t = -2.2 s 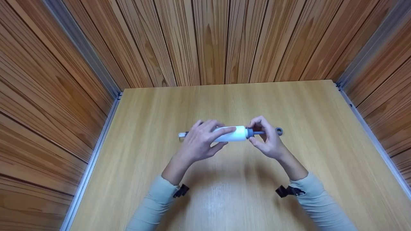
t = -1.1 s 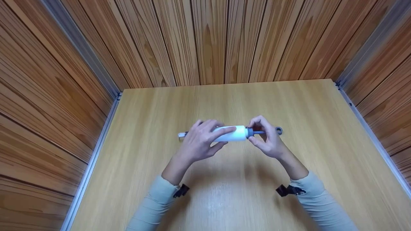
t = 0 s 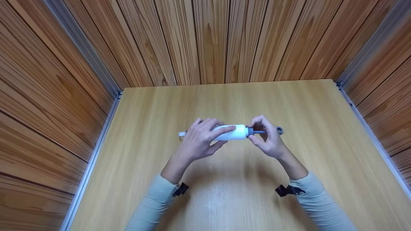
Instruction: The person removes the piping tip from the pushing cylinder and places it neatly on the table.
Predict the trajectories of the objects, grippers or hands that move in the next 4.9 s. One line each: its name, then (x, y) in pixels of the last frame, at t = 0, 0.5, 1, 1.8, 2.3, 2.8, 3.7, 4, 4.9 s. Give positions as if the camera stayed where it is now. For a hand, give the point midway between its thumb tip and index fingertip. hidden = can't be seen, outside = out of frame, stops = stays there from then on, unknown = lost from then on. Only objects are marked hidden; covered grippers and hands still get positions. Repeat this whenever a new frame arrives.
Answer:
white pushing cylinder with plunger: (222, 133) (222, 133) (222, 133) (219, 132) (214, 134) (207, 137) (203, 146) (202, 149) (203, 153)
left hand: (234, 135) (235, 135) (235, 135) (231, 135) (226, 136) (219, 140) (213, 147) (212, 150) (213, 154)
right hand: (251, 131) (253, 130) (254, 132) (255, 132) (258, 131) stops

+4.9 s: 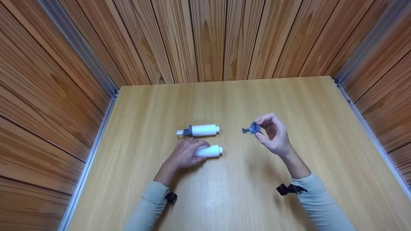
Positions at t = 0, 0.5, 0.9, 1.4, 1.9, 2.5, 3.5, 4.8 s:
long gray piping tip: (259, 131) (259, 131) (261, 132) (260, 130) (257, 133) (254, 135) (252, 134) (245, 135)
gray screw ring: (254, 128) (254, 128) (255, 128) (254, 128) (251, 130) (247, 133) (245, 132) (238, 134)
left hand: (211, 152) (210, 153) (211, 153) (211, 154) (210, 156) (213, 153) (221, 140) (236, 135)
right hand: (259, 129) (258, 129) (260, 129) (257, 129) (255, 131) (252, 134) (248, 133) (240, 136)

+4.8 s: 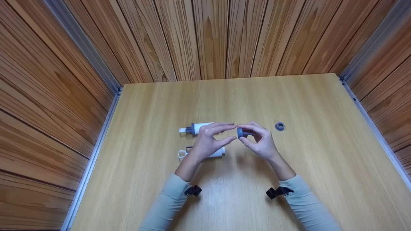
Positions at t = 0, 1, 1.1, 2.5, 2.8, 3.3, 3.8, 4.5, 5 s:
long gray piping tip: (247, 133) (245, 134) (245, 134) (239, 134) (239, 134) (239, 134) (236, 134) stops

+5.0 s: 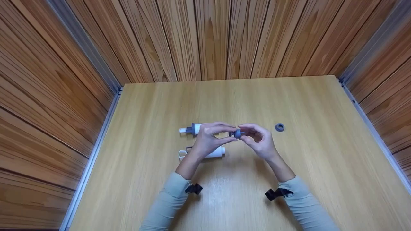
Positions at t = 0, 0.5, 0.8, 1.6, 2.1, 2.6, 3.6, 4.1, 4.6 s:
long gray piping tip: (236, 133) (237, 135) (236, 134) (236, 132) (238, 131) (245, 129) (263, 133) (262, 137) (260, 141)
gray screw ring: (238, 133) (239, 135) (239, 133) (242, 131) (249, 129) (258, 128) (280, 130) (283, 133) (284, 138)
left hand: (239, 134) (240, 136) (238, 135) (237, 133) (238, 132) (246, 131) (264, 135) (264, 138) (262, 142)
right hand: (245, 133) (244, 135) (244, 133) (248, 131) (254, 128) (263, 128) (286, 131) (287, 135) (290, 139)

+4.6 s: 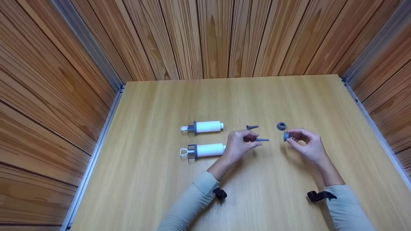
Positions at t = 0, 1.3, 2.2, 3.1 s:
long gray piping tip: (261, 140) (255, 147) stops
left hand: (263, 140) (256, 148) (257, 147) (254, 141)

